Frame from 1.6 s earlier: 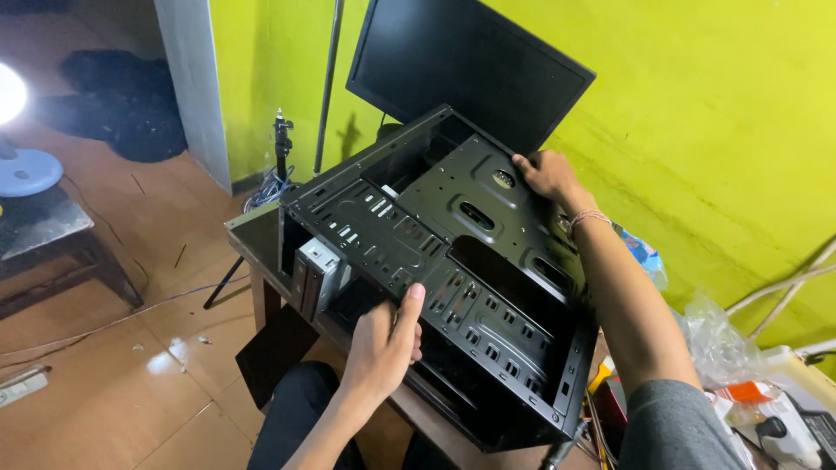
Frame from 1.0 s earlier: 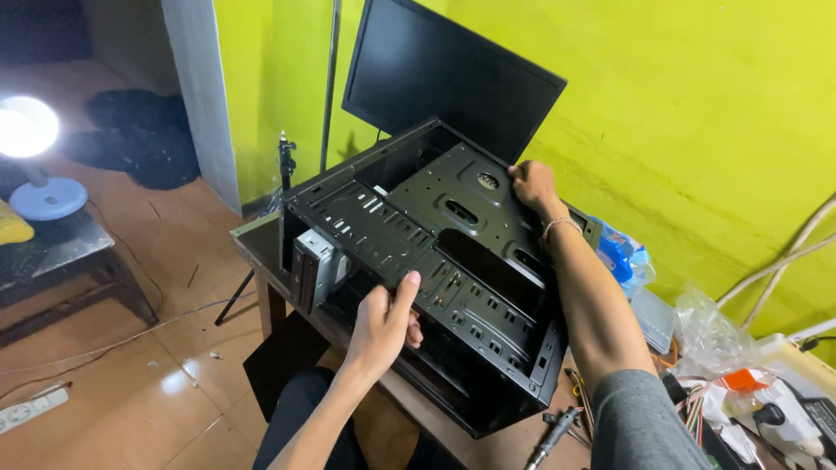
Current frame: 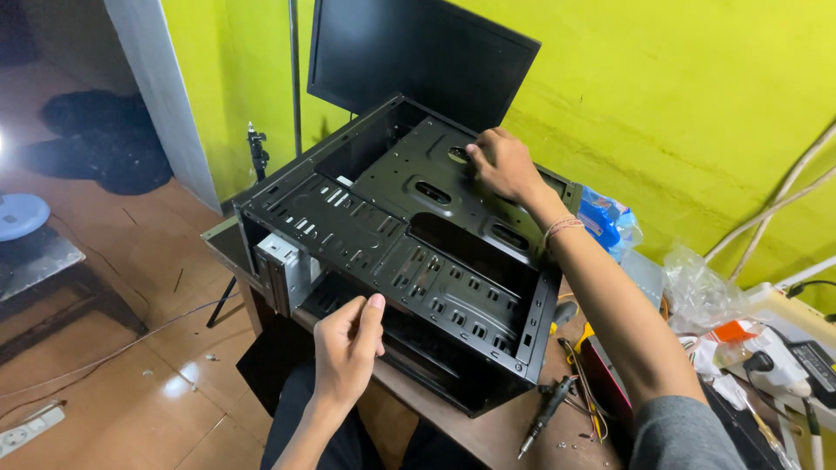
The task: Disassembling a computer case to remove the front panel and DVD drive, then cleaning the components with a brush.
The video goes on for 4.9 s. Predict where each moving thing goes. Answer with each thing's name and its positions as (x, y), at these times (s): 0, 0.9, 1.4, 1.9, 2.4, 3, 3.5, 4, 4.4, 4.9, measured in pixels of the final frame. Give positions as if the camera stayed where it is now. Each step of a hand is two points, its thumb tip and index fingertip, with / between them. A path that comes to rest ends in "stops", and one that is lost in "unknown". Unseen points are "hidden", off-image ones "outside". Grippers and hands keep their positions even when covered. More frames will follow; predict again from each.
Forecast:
gray precision screwdriver: (547, 413) (547, 413) (547, 413) (548, 398) (582, 371) (335, 130) (283, 108) (279, 123) (276, 140) (272, 145)
left hand: (379, 302)/(376, 343) (658, 361)/(651, 358) (600, 450)/(606, 434) (575, 433)/(583, 408) (615, 450)/(599, 377) (348, 160)/(326, 115) (284, 119)/(268, 77) (279, 118)/(272, 101) (278, 129)/(273, 117) (278, 128)/(275, 120)
right hand: (473, 148)/(482, 148) (638, 310)/(641, 323) (666, 421)/(658, 418) (609, 435)/(590, 438) (611, 402)/(611, 388) (352, 213)/(350, 180) (300, 172)/(294, 159) (292, 159)/(280, 163) (287, 172)/(277, 175) (288, 174)/(278, 176)

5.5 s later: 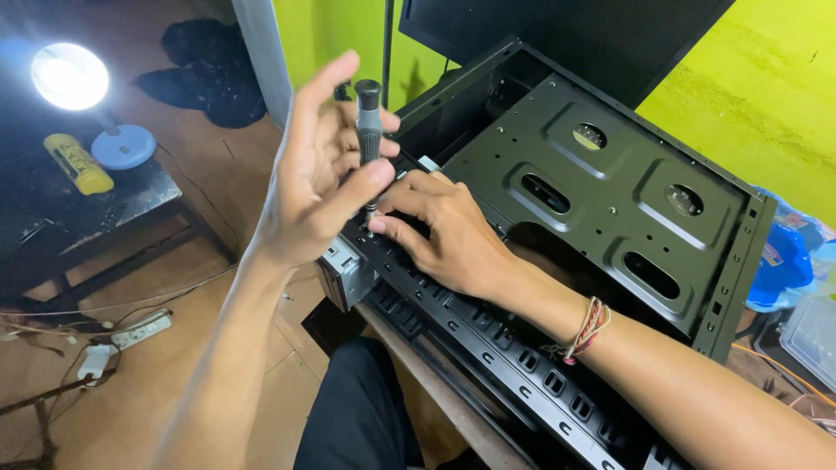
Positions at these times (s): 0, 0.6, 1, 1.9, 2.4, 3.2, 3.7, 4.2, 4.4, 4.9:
gray precision screwdriver: (368, 144) (373, 167) (373, 156) (376, 159) (374, 152) (375, 153) (382, 156) (379, 156) stops
left hand: (383, 177)/(351, 61) (399, 183)/(397, 111) (369, 170)/(395, 96) (408, 189)/(406, 95) (370, 195)/(397, 80) (393, 196)/(407, 90) (365, 196)/(415, 136) (387, 199)/(389, 87) (399, 199)/(397, 94) (380, 194)/(390, 94)
right hand: (375, 225)/(381, 220) (382, 225)/(382, 224) (381, 224)/(373, 224) (400, 221)/(384, 206) (398, 223)/(382, 212) (394, 233)/(388, 227) stops

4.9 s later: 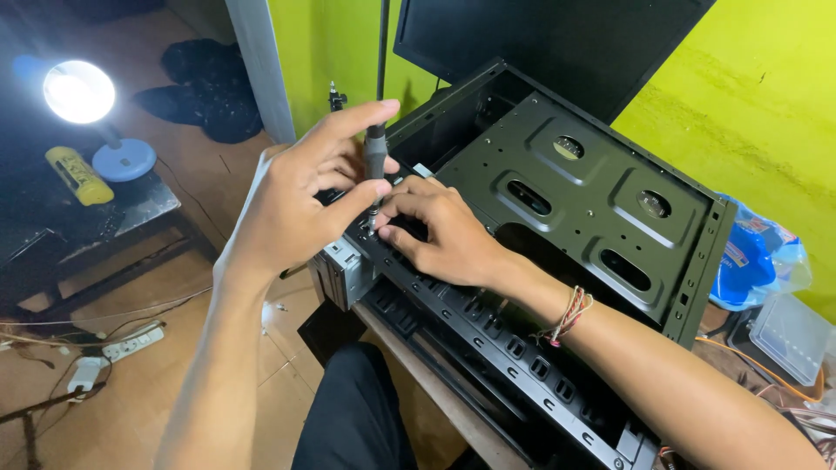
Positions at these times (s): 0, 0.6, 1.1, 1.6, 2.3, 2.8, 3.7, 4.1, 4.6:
gray precision screwdriver: (375, 162) (322, 145) (318, 146) (322, 156) (321, 155) (320, 159) (423, 210) outside (625, 462)
left hand: (379, 196)/(389, 106) (360, 167)/(304, 80) (357, 172)/(298, 83) (353, 177)/(298, 92) (352, 179)/(295, 93) (351, 183)/(294, 99) (481, 250)/(405, 159) outside outside
right hand: (389, 233)/(384, 230) (378, 239)/(372, 229) (380, 231)/(367, 227) (384, 229)/(369, 226) (376, 229)/(382, 230) (375, 233)/(376, 226) (564, 346)/(558, 333) outside outside

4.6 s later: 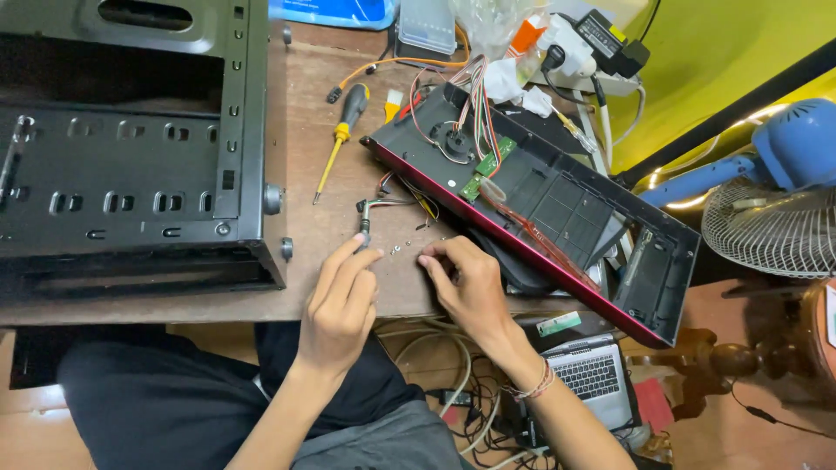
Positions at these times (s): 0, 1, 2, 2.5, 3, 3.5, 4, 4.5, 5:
silver DVD drive: outside outside outside outside outside outside outside (359, 412) (415, 340)
left hand: (365, 265)/(370, 286) (392, 273)/(402, 262) outside outside outside outside outside (314, 442)/(303, 350) (368, 362)/(345, 271)
right hand: (425, 258)/(424, 256) (411, 273)/(418, 265) outside outside outside (14, 441)/outside outside (464, 352)/(457, 320) (492, 373)/(480, 278)

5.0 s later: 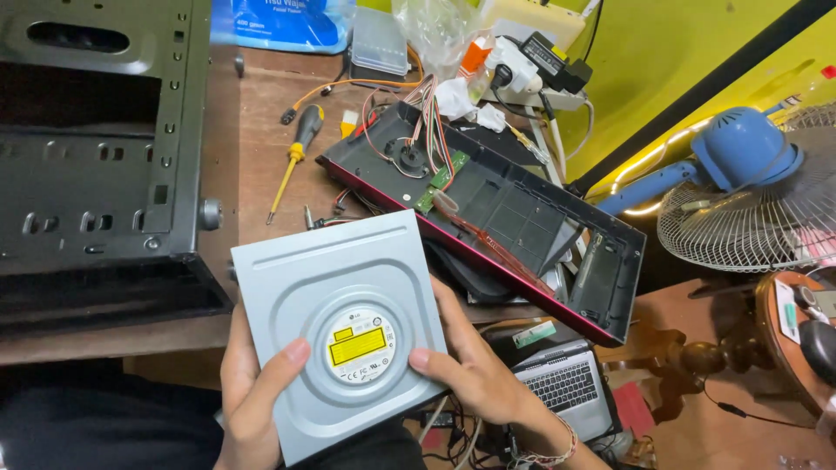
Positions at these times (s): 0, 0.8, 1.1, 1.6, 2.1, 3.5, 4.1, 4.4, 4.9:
silver DVD drive: (342, 333) (359, 288) (352, 290) (349, 299) (399, 279) hidden (600, 293) stops
black and red front panel with wires: (490, 215) (490, 215) (481, 212) (494, 217) (513, 131) (478, 196) (464, 152) (429, 175) (404, 211)
red toothbrush: (483, 239) (483, 239) (471, 216) (478, 241) (533, 185) (501, 276) (527, 260) (679, 187) (649, 123)
left hand: (297, 359)/(279, 275) (307, 314)/(308, 248) (302, 314)/(300, 249) (302, 320)/(295, 257) (361, 298)/(353, 247) (432, 286)/(430, 223) (423, 207)/(431, 163) (306, 178)/(335, 158) (132, 184)/(195, 121)
right hand: (420, 361)/(412, 275) (492, 272)/(497, 243) (506, 234)/(505, 232) (496, 272)/(514, 260) (543, 226)/(571, 213) (534, 294)/(553, 286) (545, 314)/(591, 282) (669, 256)/(698, 255) (720, 163)/(630, 181)

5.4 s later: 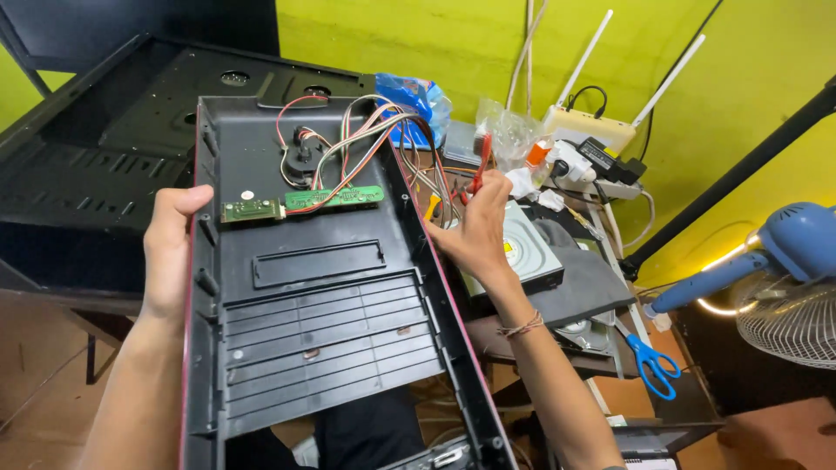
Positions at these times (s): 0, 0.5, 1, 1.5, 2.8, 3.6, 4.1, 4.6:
black and red front panel with wires: (320, 287) (309, 276) (295, 281) (140, 351) outside outside outside outside
red toothbrush: (481, 167) (441, 112) (468, 31) (250, 105) outside outside outside outside
left hand: (189, 199)/(214, 208) (198, 201)/(206, 200) (191, 214)/(187, 203) outside outside outside outside outside
right hand: (417, 212)/(469, 186) (429, 166)/(434, 146) (426, 69)/(449, 75) (227, 207)/(222, 165) outside outside outside outside/(28, 340)

